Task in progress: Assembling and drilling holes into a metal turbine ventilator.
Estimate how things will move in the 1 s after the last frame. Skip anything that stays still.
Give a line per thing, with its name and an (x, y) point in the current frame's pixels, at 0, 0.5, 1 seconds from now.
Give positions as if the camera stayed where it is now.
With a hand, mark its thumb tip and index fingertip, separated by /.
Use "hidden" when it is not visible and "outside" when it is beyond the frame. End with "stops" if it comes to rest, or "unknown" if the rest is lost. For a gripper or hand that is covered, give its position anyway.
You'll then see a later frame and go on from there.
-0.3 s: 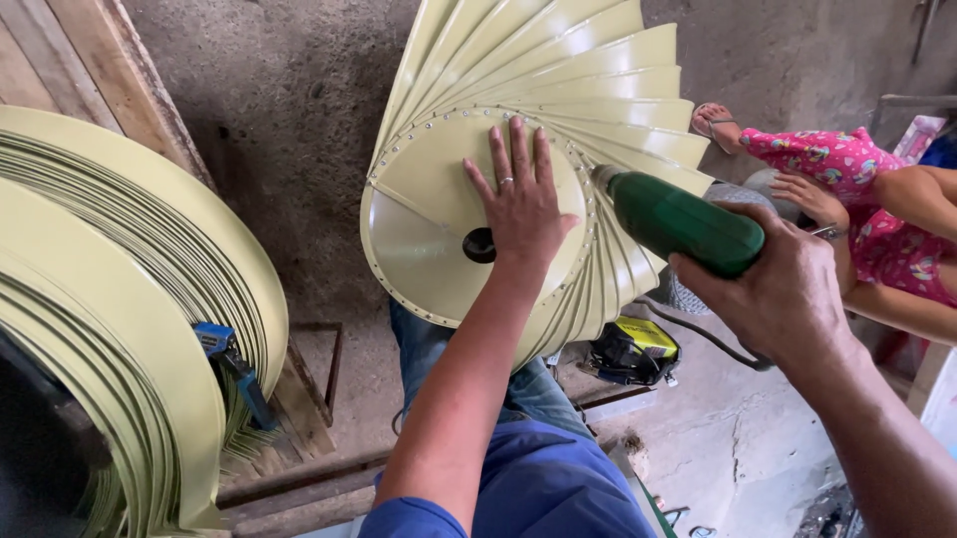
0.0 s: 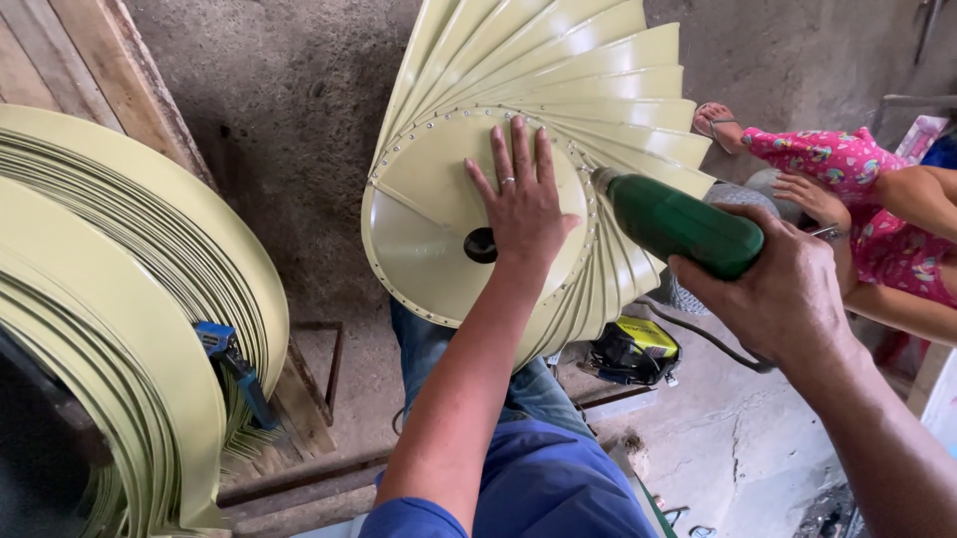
green electric drill: (680, 223) (678, 220) (661, 221)
right hand: (679, 266)/(719, 211) (675, 260)/(713, 208) (661, 261)/(693, 201)

